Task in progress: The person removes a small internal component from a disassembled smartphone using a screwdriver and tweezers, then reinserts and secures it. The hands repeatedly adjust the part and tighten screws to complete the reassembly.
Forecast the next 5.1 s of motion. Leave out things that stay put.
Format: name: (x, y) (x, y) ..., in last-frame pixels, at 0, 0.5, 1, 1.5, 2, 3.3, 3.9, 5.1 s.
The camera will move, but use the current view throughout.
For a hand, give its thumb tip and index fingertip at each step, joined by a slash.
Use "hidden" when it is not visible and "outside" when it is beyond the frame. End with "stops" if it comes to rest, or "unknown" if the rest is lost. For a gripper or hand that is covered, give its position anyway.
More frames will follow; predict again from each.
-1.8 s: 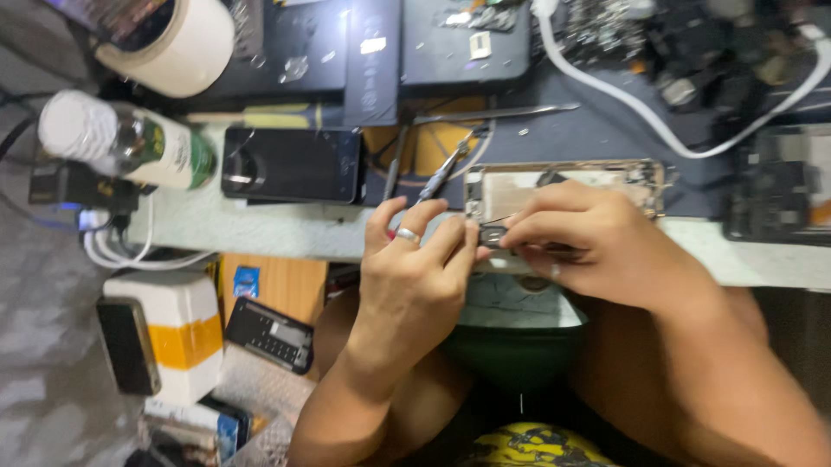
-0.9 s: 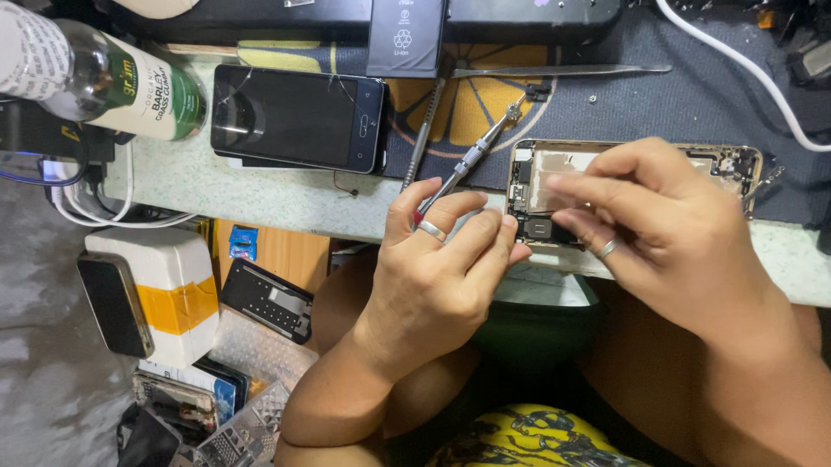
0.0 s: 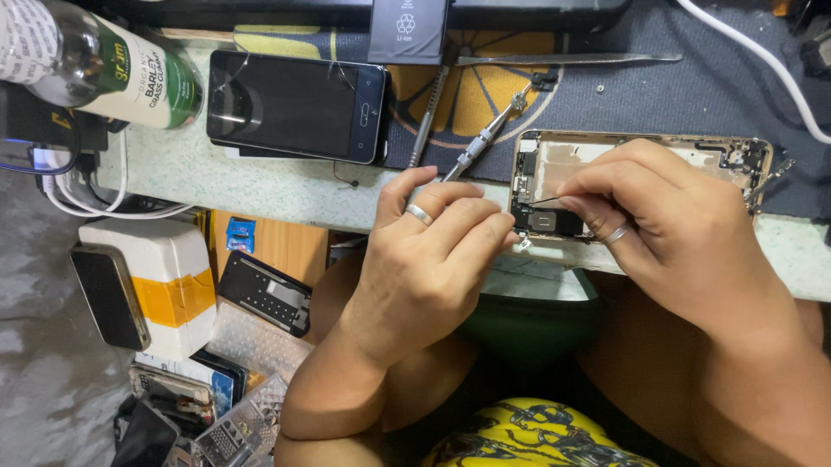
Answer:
narrow black phone logic board: (629, 151) (629, 151) (629, 151) (629, 151) (629, 151) (629, 151) (674, 174) (743, 141)
left hand: (510, 236)/(507, 221) (507, 266)/(513, 248) (507, 254)/(510, 240) (512, 259)/(510, 257) (568, 228)/(570, 211) (556, 220)/(561, 220) (552, 227)/(560, 221) (542, 234)/(562, 208)
right hand: (572, 203)/(580, 188) (589, 223)/(579, 202) (582, 243)/(568, 214) (590, 235)/(564, 211) (604, 237)/(604, 225) (804, 196)/(792, 145) (684, 208)/(742, 119) (809, 177)/outside

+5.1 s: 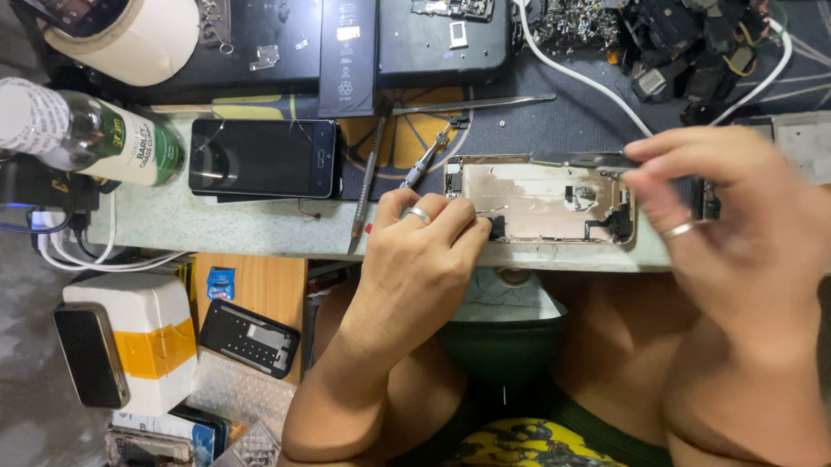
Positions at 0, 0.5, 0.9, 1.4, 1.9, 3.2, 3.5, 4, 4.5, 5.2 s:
narrow black phone logic board: (587, 161) (543, 143) (534, 168) (501, 145) (529, 153) (563, 130) (567, 116) (569, 110) (523, 141) (521, 156)
left hand: (469, 246)/(481, 224) (481, 195)/(481, 181) (515, 178)/(511, 157) (487, 158)/(483, 133) (512, 164)/(507, 141) (470, 150)/(487, 121) (465, 157)/(499, 127) (512, 172)/(510, 147) (528, 164)/(525, 150) (511, 185)/(529, 168)
right hand: (628, 179)/(665, 160) (604, 125)/(634, 68) (618, 129)/(601, 80) (577, 179)/(572, 155) (590, 188)/(595, 164) (617, 118)/(663, 57) (627, 114)/(672, 58) (631, 112)/(665, 56) (575, 153)/(609, 107) (567, 162)/(585, 123)

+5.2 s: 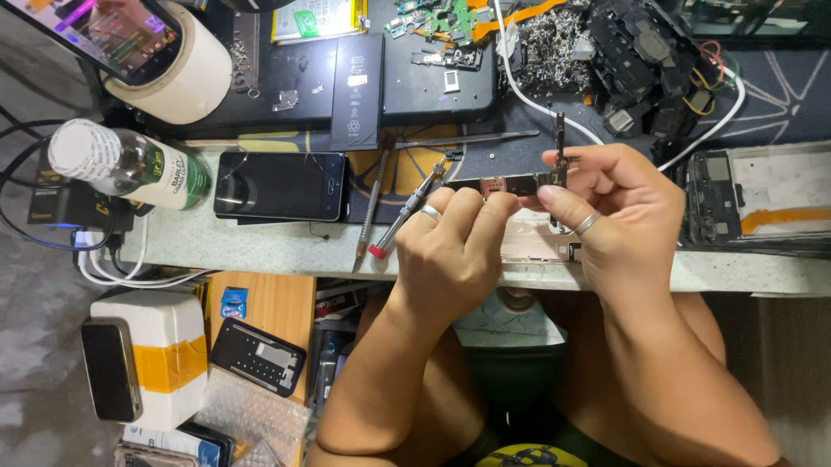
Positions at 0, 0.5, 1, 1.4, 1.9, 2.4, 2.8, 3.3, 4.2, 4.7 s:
narrow black phone logic board: (504, 185) (506, 182) (506, 189) (499, 191) (497, 191) (655, 114) (579, 160) (513, 236) (553, 259) (610, 246)
left hand: (494, 208)/(508, 194) (516, 231)/(532, 216) (509, 202)/(511, 180) (512, 210)/(522, 186) (515, 214)/(516, 206) (556, 163)/(556, 150) (500, 154)/(530, 128) (514, 174)/(515, 138) (542, 172)/(539, 177) (588, 181)/(575, 177)
right hand: (544, 192)/(557, 160) (561, 177)/(561, 156) (574, 169)/(551, 158) (571, 173)/(556, 163) (543, 183)/(538, 165) (728, 133)/(740, 125) (652, 151)/(653, 128) (556, 200)/(550, 178) (604, 209)/(587, 196) (641, 206)/(635, 172)

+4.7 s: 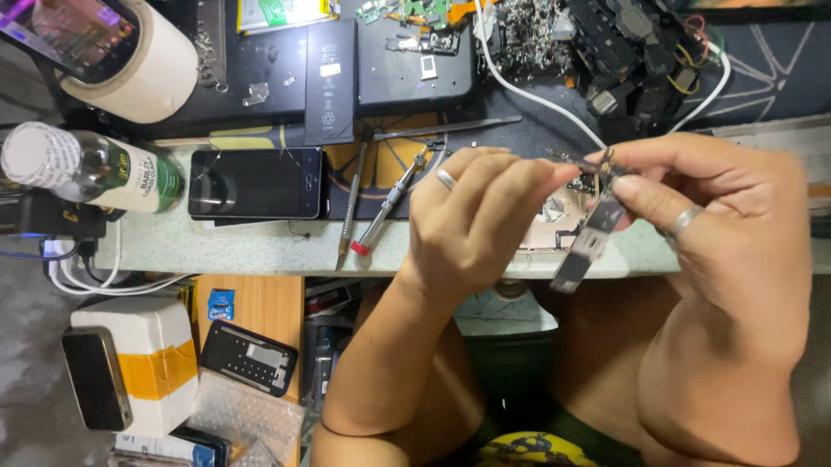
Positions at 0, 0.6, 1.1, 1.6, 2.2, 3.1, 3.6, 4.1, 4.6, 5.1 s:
narrow black phone logic board: (593, 235) (666, 195) (748, 196) (739, 193) (723, 196) (475, 193) (414, 168) (439, 169) (449, 164) (490, 177)
open gold phone housing: (513, 215) (513, 215) (513, 215) (513, 215) (513, 215) (513, 215) (517, 207) (517, 212) (534, 206) (512, 214)
left hand: (567, 168)/(551, 165) (521, 169)/(518, 167) (521, 146)/(530, 140) (516, 164)/(516, 160) (497, 139)/(510, 128) (437, 214)/(434, 198) (385, 195)/(379, 183) (402, 191)/(401, 179) (408, 185)/(406, 173) (445, 206)/(447, 195)
right hand: (625, 190)/(617, 156) (742, 154)/(743, 133) outside outside (818, 166)/(815, 149) (521, 180)/(540, 118) (481, 231)/(485, 192) (500, 207)/(510, 174) (501, 210)/(509, 168) (546, 149)/(558, 107)

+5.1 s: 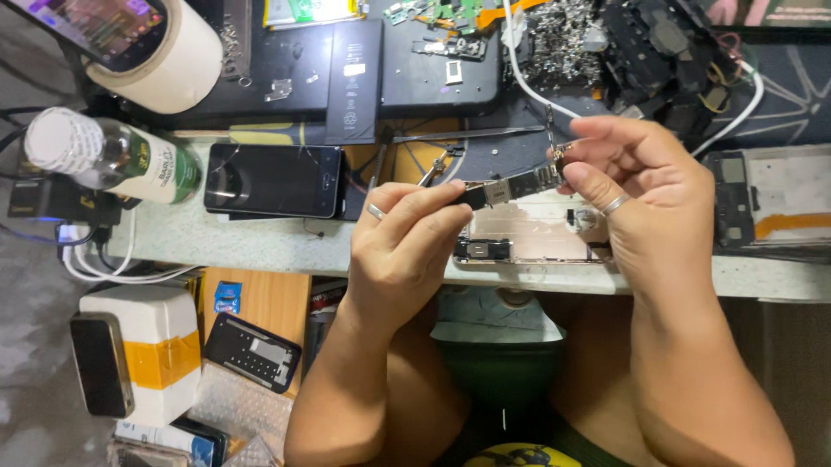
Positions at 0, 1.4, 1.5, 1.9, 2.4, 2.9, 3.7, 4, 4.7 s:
narrow black phone logic board: (508, 188) (517, 269) (517, 270) (510, 271) (513, 258) (556, 187) (385, 116) (485, 156) (534, 176)
left hand: (460, 215)/(464, 205) (499, 218)/(497, 212) (500, 218)/(496, 214) (499, 214)/(492, 215) (504, 212)/(496, 212) (501, 219)/(505, 200) (373, 170)/(356, 160) (446, 200)/(430, 189) (487, 222)/(480, 223)
right hand: (565, 163)/(580, 122) (534, 226)/(529, 184) (536, 225)/(530, 184) (531, 227)/(528, 188) (534, 221)/(537, 178) (618, 153)/(644, 139) (582, 172)/(596, 158) (573, 173)/(584, 156) (558, 187)/(582, 173)

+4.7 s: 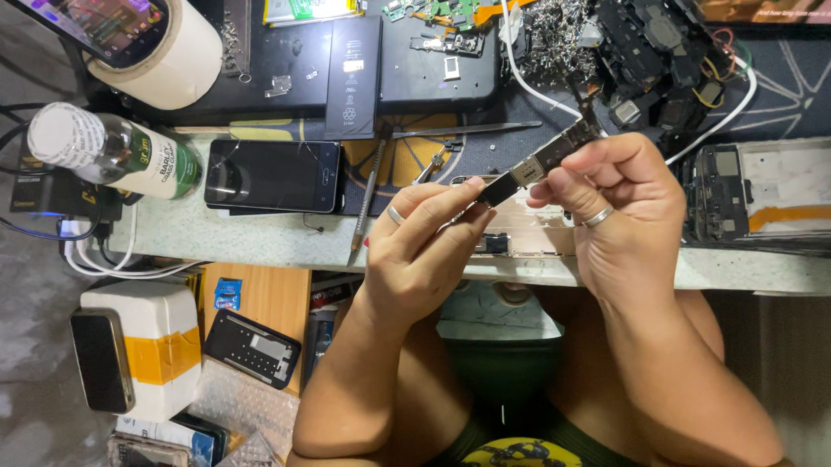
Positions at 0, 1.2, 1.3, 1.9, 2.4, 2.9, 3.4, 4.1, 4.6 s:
narrow black phone logic board: (535, 166) (565, 150) (621, 162) (787, 197) (747, 195) hidden hidden hidden hidden
silver screwdriver with red cap: (426, 174) (426, 174) (426, 174) (426, 174) (426, 174) (406, 179) (407, 164) (407, 156) (399, 158)
left hand: (488, 213)/(480, 213) (521, 199)/(513, 199) (572, 213)/(568, 211) (724, 247)/(727, 240) (435, 199)/(427, 187) (400, 220)/(408, 190) (392, 202)/(396, 170) (409, 188)/(392, 163) (415, 178)/(370, 137)
right hand: (560, 178)/(583, 164) (448, 418)/(496, 397) outside/(500, 448) outside/(506, 462) (546, 287)/(553, 247) (515, 258)/(504, 190) (509, 256)/(504, 189) stops

